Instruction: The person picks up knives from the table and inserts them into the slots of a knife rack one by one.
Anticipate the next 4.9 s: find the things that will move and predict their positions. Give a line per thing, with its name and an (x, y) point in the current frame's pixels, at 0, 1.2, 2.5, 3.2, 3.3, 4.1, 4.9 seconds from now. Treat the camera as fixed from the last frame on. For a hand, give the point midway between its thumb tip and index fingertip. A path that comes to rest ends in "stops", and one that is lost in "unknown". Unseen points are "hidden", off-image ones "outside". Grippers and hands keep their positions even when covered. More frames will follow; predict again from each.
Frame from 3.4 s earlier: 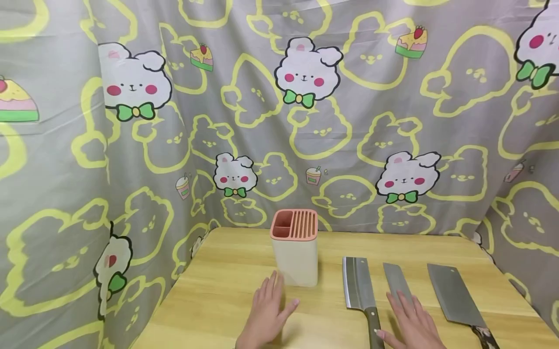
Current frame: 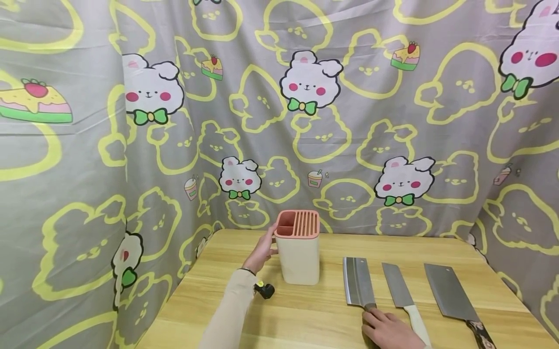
cleaver with dark wooden handle: (362, 294) (361, 294) (355, 298) (354, 295) (354, 293) (349, 289) (352, 295)
right hand: outside (359, 348) (345, 348) (345, 336) (345, 335) (346, 322) (349, 303)

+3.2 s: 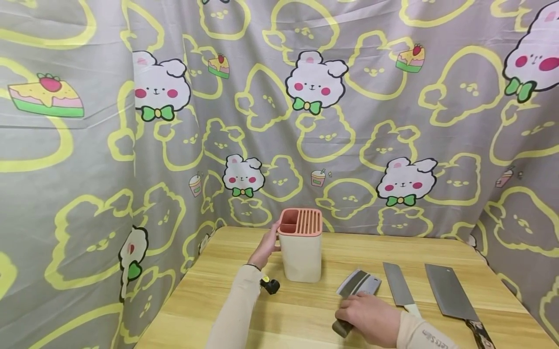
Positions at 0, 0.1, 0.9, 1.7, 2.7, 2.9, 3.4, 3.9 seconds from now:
cleaver with dark wooden handle: (356, 292) (356, 290) (351, 286) (355, 292) (375, 294) (375, 294) (373, 294) (370, 293)
right hand: (347, 332) (347, 331) (348, 318) (352, 299) (359, 276) (357, 275) (355, 272) (353, 270)

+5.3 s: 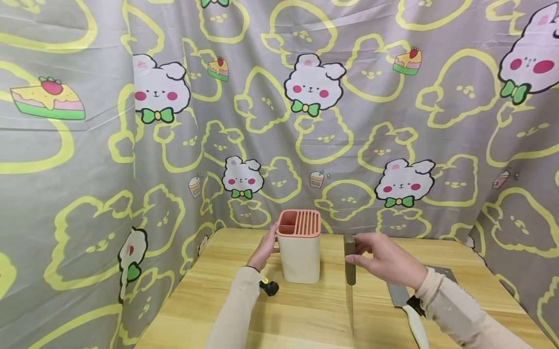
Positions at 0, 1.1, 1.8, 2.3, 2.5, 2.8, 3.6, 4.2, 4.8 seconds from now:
cleaver with dark wooden handle: (351, 289) (348, 277) (345, 270) (346, 262) (347, 258) (348, 253) (347, 240) (345, 228) (340, 215)
right hand: (346, 258) (346, 245) (345, 238) (347, 230) (348, 227) (350, 222) (350, 207) (346, 193) (339, 181)

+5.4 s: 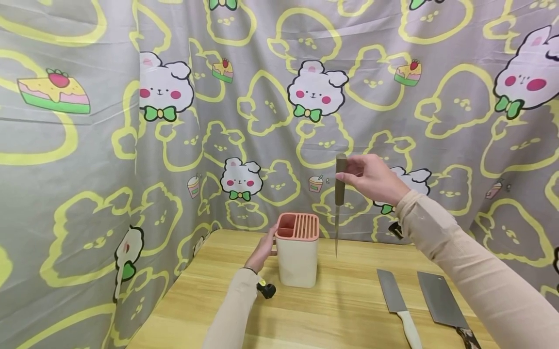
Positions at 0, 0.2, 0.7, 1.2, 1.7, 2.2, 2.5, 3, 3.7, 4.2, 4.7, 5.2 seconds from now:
cleaver with dark wooden handle: (338, 208) (336, 205) (332, 201) (323, 199) (318, 195) (311, 194) (307, 192) (300, 193) (296, 192) (296, 198) (296, 204) (297, 209)
right hand: (338, 176) (337, 172) (331, 167) (321, 167) (316, 161) (308, 158) (304, 157) (297, 159) (292, 161) (291, 168) (292, 175) (295, 183)

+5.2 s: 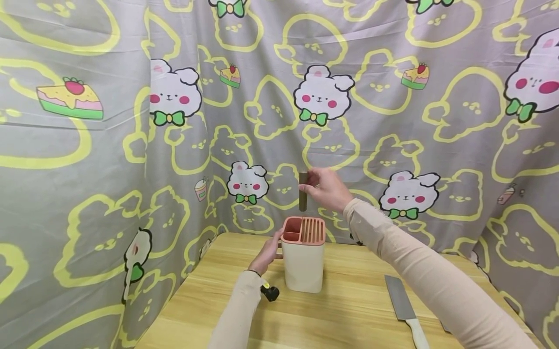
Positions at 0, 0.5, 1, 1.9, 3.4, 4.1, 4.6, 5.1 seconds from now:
cleaver with dark wooden handle: (303, 212) (302, 218) (302, 224) (302, 228) stops
right hand: (300, 186) (300, 194) (299, 202) (299, 211) (317, 206) (349, 224) (367, 241) (398, 261)

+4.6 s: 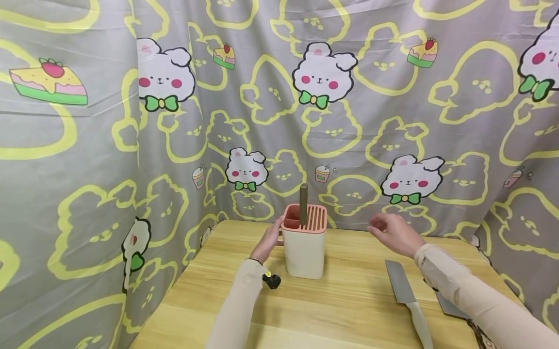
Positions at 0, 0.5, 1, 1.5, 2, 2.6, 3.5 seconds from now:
right hand: (370, 230) (400, 249) (431, 271) (455, 294) (475, 309) (480, 322) (469, 323)

